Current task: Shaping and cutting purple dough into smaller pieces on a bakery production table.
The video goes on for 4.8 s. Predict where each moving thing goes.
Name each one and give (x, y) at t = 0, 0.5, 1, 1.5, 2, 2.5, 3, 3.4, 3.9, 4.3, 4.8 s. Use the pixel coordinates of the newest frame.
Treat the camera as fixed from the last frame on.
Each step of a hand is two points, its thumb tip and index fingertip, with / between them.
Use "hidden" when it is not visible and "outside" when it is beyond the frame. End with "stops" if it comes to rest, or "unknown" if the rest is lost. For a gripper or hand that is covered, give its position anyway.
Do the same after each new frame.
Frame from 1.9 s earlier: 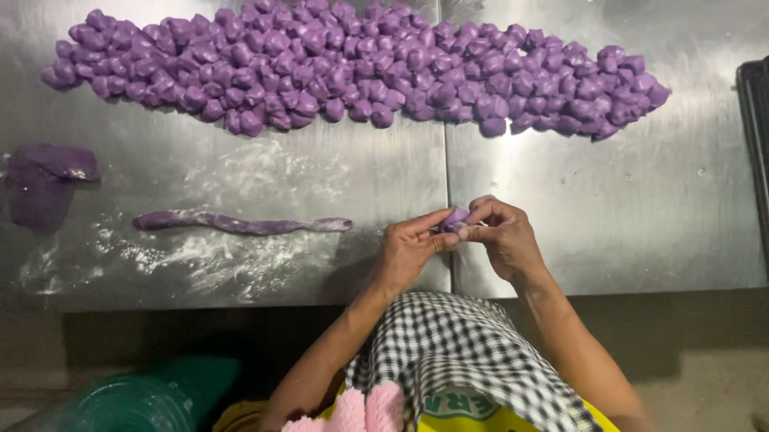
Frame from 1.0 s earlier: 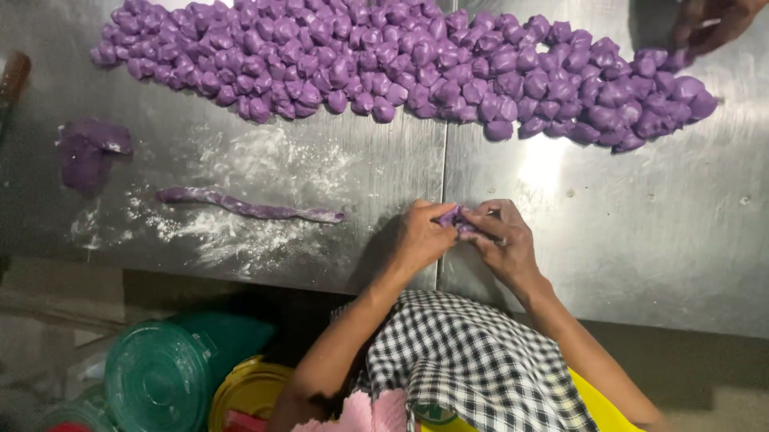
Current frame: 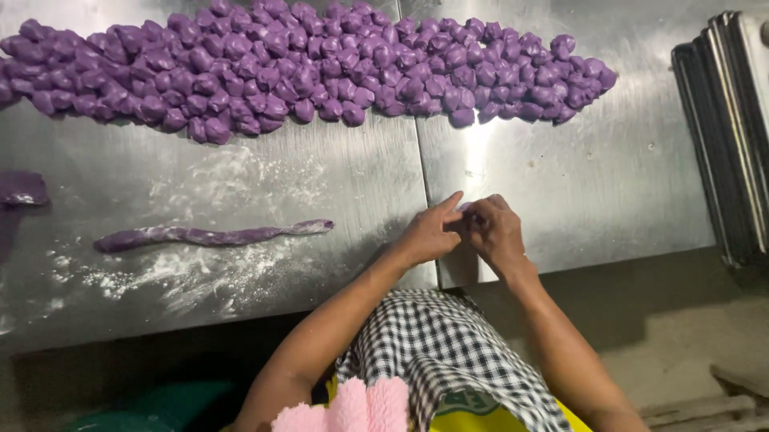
purple dough ball: (465, 211) (467, 205) (475, 215) (483, 225) (492, 235) hidden hidden hidden hidden hidden hidden
purple dough ball: hidden hidden hidden hidden hidden (322, 161) (248, 189) (245, 230) (264, 229) (325, 220) (385, 182)
floured purple dough rope: (216, 238) (216, 238) (216, 238) (216, 238) (216, 238) (216, 238) (216, 238) (220, 174) (154, 216) stops
left hand: (453, 235)/(456, 189) (364, 230)/(367, 199) (321, 226)/(325, 206) (381, 166)/(380, 149) (370, 114)/(373, 98) (314, 163)/(314, 147) (250, 188)/(241, 176) (245, 228)/(238, 222) (266, 221)/(264, 218) (328, 242)/(318, 209) (382, 182)/(378, 166)
right hand: (471, 219)/(468, 208) (466, 203)/(469, 197) (452, 151)/(485, 124) (429, 163)/(457, 141) (511, 222)/(502, 223) (574, 128)/(579, 116) (361, 176)/(351, 162) (327, 183)/(324, 166) (346, 188)/(347, 183) (343, 222)/(340, 210) (402, 179)/(393, 167)

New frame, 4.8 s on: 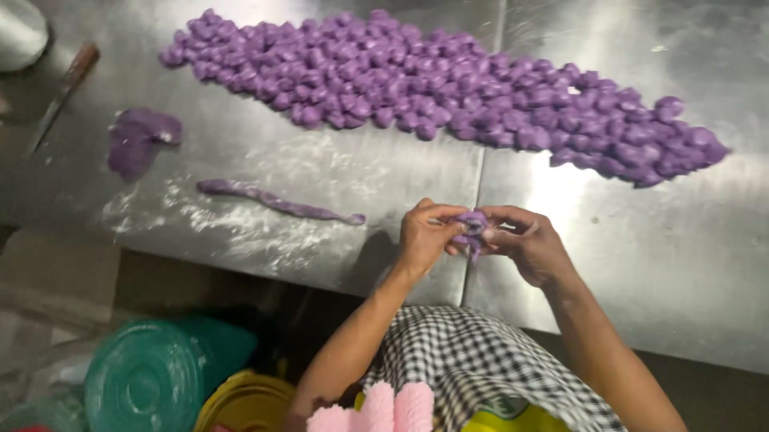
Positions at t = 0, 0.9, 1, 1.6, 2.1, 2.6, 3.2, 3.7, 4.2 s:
purple dough ball: (471, 228) (494, 229) (493, 227) (472, 229) (477, 232) (482, 234) hidden hidden (495, 223)
left hand: (468, 228)/(469, 212) (496, 232)/(493, 215) (495, 234)/(493, 215) (469, 239)/(477, 223) (443, 243)/(448, 212) (394, 224)/(403, 206) (404, 230)/(412, 217) (426, 206)/(430, 195) (414, 74)/(408, 54)
right hand: (488, 230)/(482, 216) (512, 225)/(506, 218) (513, 227)/(507, 218) (484, 232)/(485, 227) (452, 249)/(455, 235) (479, 241)/(484, 239) (558, 182)/(606, 172) (524, 196)/(571, 179) (500, 227)/(511, 216)

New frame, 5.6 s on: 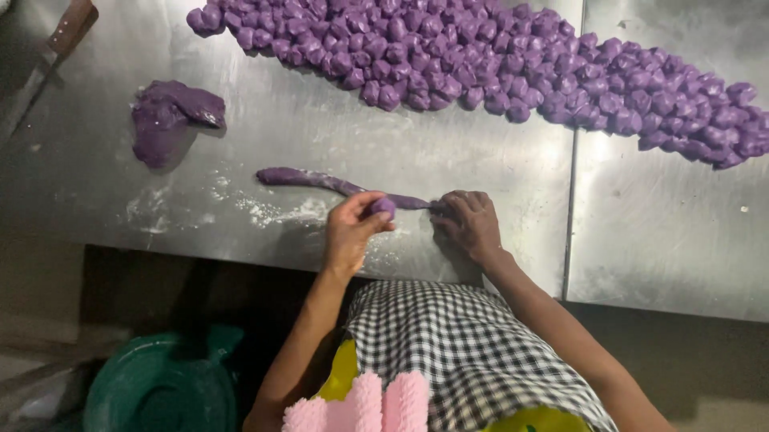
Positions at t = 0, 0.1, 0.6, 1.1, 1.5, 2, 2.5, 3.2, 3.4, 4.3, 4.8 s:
purple dough ball: (382, 209) (383, 202) (347, 205) (369, 228) (488, 242) (545, 227) (530, 208) (519, 247) hidden hidden (494, 221)
floured purple dough rope: (344, 187) (315, 196) (248, 244) (498, 393) stops
left hand: (386, 215)/(381, 194) (387, 207)/(384, 188) (348, 209)/(345, 194) (367, 222)/(368, 215) (489, 251)/(491, 229) (550, 229)/(557, 207) (529, 211)/(526, 200) (507, 255)/(515, 229) (510, 248)/(524, 208) (408, 209)/(411, 190) (515, 116)/(525, 106)
right hand: (443, 222)/(446, 199) (426, 215)/(431, 193) (376, 220)/(371, 209) (446, 233)/(443, 222) (490, 256)/(497, 238) (558, 228)/(554, 217) (538, 224)/(541, 204) (521, 256)/(530, 243) (535, 237)/(531, 227) (554, 167)/(601, 149) (500, 224)/(513, 207)

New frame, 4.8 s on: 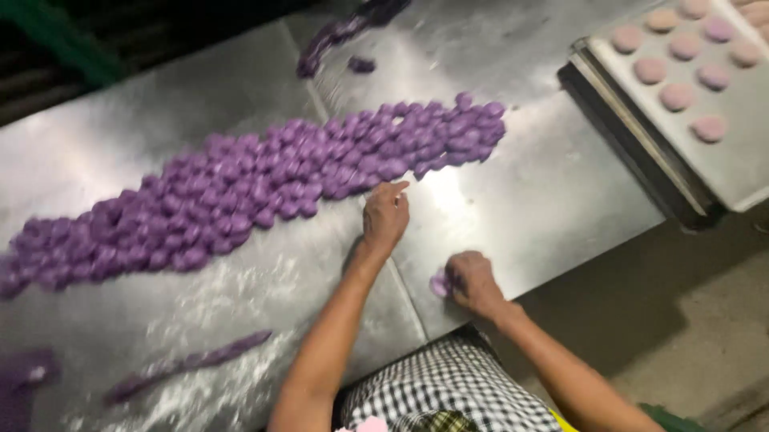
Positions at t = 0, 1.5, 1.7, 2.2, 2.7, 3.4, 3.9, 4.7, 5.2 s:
purple dough ball: hidden (330, 365) (355, 361) (367, 332) (378, 327) (407, 313) (291, 382) (280, 346) (344, 319)
floured purple dough rope: (190, 362) (190, 362) (190, 362) (190, 362) (190, 362) (190, 362) (250, 361) (211, 382) (181, 392)
left hand: (401, 198)/(405, 187) (330, 372)/(327, 349) (351, 365)/(353, 343) (366, 339)/(363, 316) (378, 330)/(372, 313) (402, 316)/(404, 308) (288, 386)/(286, 373) (275, 344)/(280, 340) (346, 332)/(347, 306)
right hand: (448, 285)/(452, 264) (379, 393)/(371, 379) (403, 382)/(399, 357) (642, 128)/(706, 93) (684, 94)/(710, 67) (419, 314)/(409, 307) (367, 331)/(356, 317) (339, 329)/(328, 320) (351, 329)/(345, 313)

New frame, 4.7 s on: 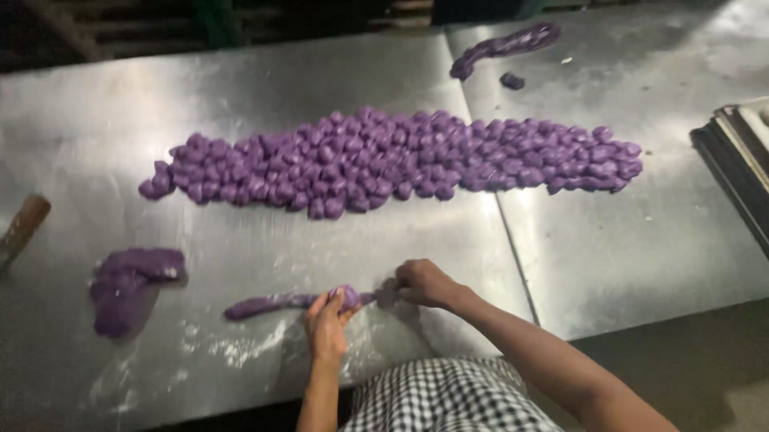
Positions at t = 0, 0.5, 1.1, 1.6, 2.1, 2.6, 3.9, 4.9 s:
purple dough ball: (344, 298) (436, 274) (445, 265) (452, 268) (471, 268) hidden hidden (459, 246)
floured purple dough rope: (300, 301) (315, 283) stops
left hand: (341, 294)/(343, 293) (438, 286)/(435, 267) (441, 276)/(436, 263) (441, 268)/(436, 262) (467, 278)/(470, 261) (457, 277)/(455, 260) (348, 293)/(351, 285) unknown
right hand: (408, 293)/(397, 283) (447, 282)/(438, 269) (460, 266)/(450, 262) (464, 277)/(459, 254) (476, 273)/(478, 263) (468, 278)/(473, 262) (467, 221)/(494, 201) (465, 246)/(465, 239)

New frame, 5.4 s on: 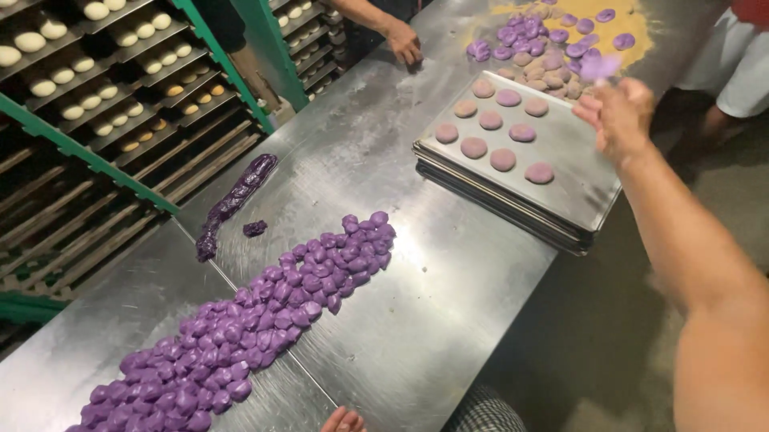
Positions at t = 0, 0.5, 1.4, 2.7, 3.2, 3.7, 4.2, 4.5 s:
purple dough ball: hidden hidden hidden outside outside (434, 307) (452, 247) (455, 255)
right hand: (586, 104)/(591, 100) (463, 301)/(456, 297) (487, 390)/(475, 379) outside (372, 430)/(368, 420) (442, 309)/(436, 289) (462, 237)/(458, 235) (465, 258)/(451, 240)

